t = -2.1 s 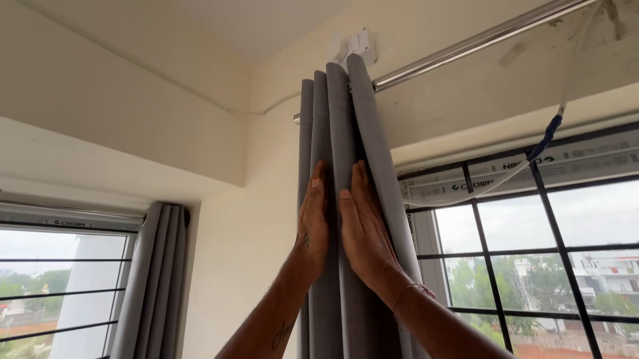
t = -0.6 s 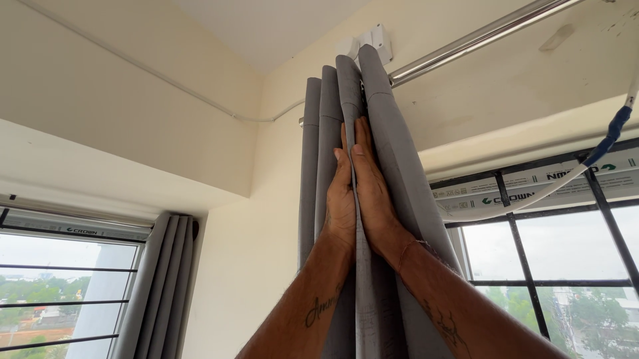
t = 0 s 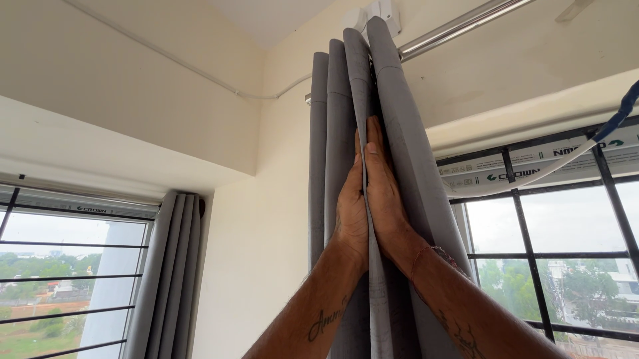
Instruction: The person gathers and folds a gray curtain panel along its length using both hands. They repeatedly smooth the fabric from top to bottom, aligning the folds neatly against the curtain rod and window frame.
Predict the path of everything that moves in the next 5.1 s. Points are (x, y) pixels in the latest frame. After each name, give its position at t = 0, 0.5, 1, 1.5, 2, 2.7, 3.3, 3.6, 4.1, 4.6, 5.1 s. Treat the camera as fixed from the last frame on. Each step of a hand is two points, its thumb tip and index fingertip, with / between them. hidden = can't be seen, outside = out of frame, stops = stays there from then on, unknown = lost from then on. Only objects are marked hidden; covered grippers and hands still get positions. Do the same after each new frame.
gray curtain panel: (364, 179) (374, 213) (381, 259) (393, 299) (401, 340) outside outside outside outside outside outside
left hand: (353, 158)/(373, 168) (360, 192)/(379, 196) (367, 222)/(384, 222) (373, 260)/(395, 253) (377, 298)/(402, 284) outside/(385, 313) outside/(387, 353) outside outside outside outside
right hand: (373, 146)/(373, 125) (382, 177)/(383, 151) (391, 211)/(389, 177) (406, 251)/(400, 208) (421, 296)/(412, 243) outside/(418, 299) outside/(428, 344) outside outside outside outside

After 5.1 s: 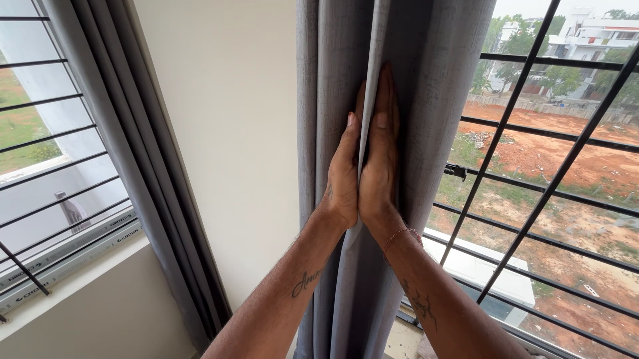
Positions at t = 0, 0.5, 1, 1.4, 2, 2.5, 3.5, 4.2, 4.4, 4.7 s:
gray curtain panel: (361, 150) (365, 162) (373, 175) (372, 170) (375, 148) (373, 149) (377, 163) (368, 193) (368, 204) (370, 212)
left hand: (347, 125)/(367, 117) (348, 154)/(371, 151) (359, 161)/(377, 164) (357, 170)/(379, 168) (361, 164)/(385, 157) (365, 161)/(387, 156) (355, 173)/(379, 159) (328, 188)/(355, 162) (325, 197)/(355, 174) (327, 210)/(355, 189)
right hand: (381, 120)/(383, 79) (379, 153)/(379, 118) (387, 168)/(371, 151) (385, 170)/(365, 159) (393, 153)/(386, 122) (399, 149)/(389, 121) (387, 173)/(371, 157) (375, 214)/(363, 197) (372, 228)/(365, 210) (372, 242)/(367, 223)

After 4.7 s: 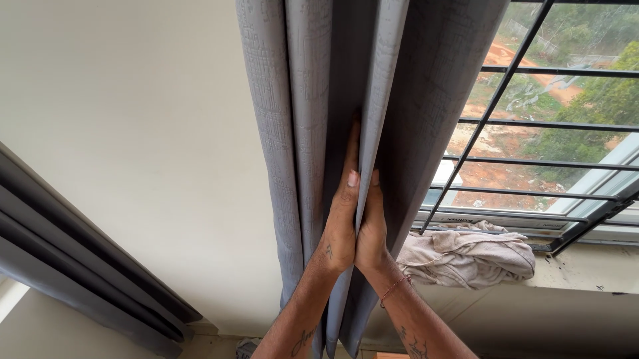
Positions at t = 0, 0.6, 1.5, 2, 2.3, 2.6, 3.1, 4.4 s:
gray curtain panel: (367, 155) (367, 171) (371, 179) (368, 167) (357, 119) hidden hidden hidden
left hand: (348, 176)/(350, 132) (344, 195)/(348, 159) (345, 228)/(344, 207) (339, 232)/(347, 219) (313, 196)/(324, 159) unknown
right hand: (376, 188)/(354, 168) (368, 213)/(353, 196) (358, 246)/(351, 232) (356, 246)/(345, 238) (391, 216)/(367, 169) unknown

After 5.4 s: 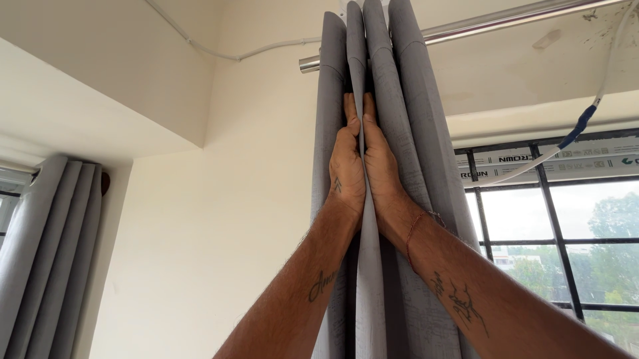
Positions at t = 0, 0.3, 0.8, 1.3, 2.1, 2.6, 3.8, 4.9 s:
gray curtain panel: (391, 165) (394, 179) (397, 208) (401, 234) (421, 302) outside outside outside
left hand: (349, 124)/(360, 118) (348, 137)/(355, 126) (352, 184)/(357, 178) (355, 210)/(366, 207) (372, 276)/(384, 261) (396, 328)/(400, 297) outside outside
right hand: (369, 118)/(366, 102) (370, 126)/(365, 109) (373, 166)/(367, 142) (377, 195)/(369, 165) (399, 268)/(389, 223) (425, 324)/(409, 272) outside outside

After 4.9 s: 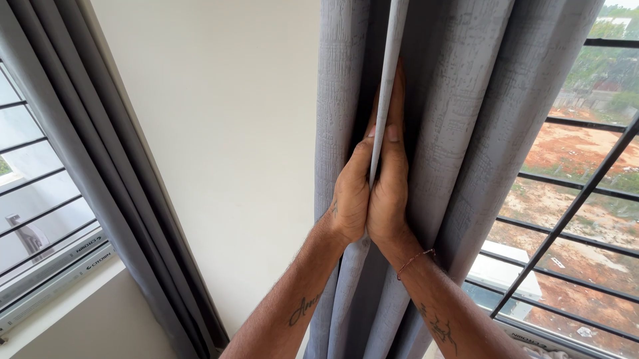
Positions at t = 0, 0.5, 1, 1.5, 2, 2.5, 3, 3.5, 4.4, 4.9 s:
gray curtain panel: (419, 165) (413, 192) (405, 203) (396, 210) (382, 218) (370, 226) (374, 232) (384, 238) (415, 206) (415, 206)
left hand: (362, 139)/(390, 133) (357, 174)/(379, 160) (354, 196)/(377, 186) (350, 217)/(373, 214) (340, 232)/(359, 223) (336, 235)/(359, 233) (340, 242)/(364, 243) (344, 258)/(365, 259) (299, 312)/(308, 298) outside
right hand: (391, 136)/(390, 89) (381, 173)/(385, 127) (375, 199)/(369, 168) (368, 218)/(367, 189) (354, 238)/(354, 214) (347, 246)/(352, 226) (351, 251)/(358, 233) (352, 270)/(362, 253) (342, 350)/(330, 346) (261, 71)/(284, 42)

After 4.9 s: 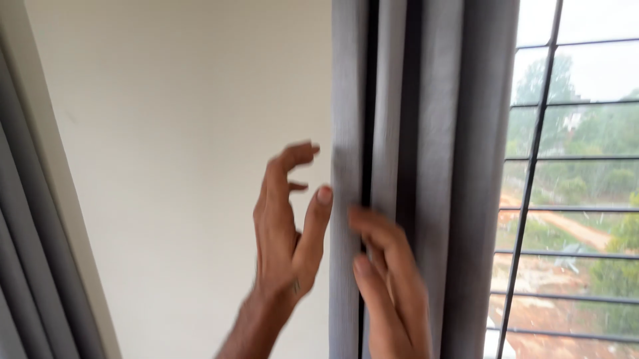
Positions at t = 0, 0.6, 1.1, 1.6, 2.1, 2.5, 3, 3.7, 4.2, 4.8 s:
gray curtain panel: (419, 170) outside outside outside outside outside outside outside (414, 34) (434, 143)
left hand: (323, 187)/(309, 148) outside outside outside outside outside outside outside (319, 45)/(320, 19) (347, 126)/(354, 125)
right hand: (368, 258)/(356, 226) outside outside outside outside outside outside outside (356, 22)/outside (375, 117)/(364, 74)

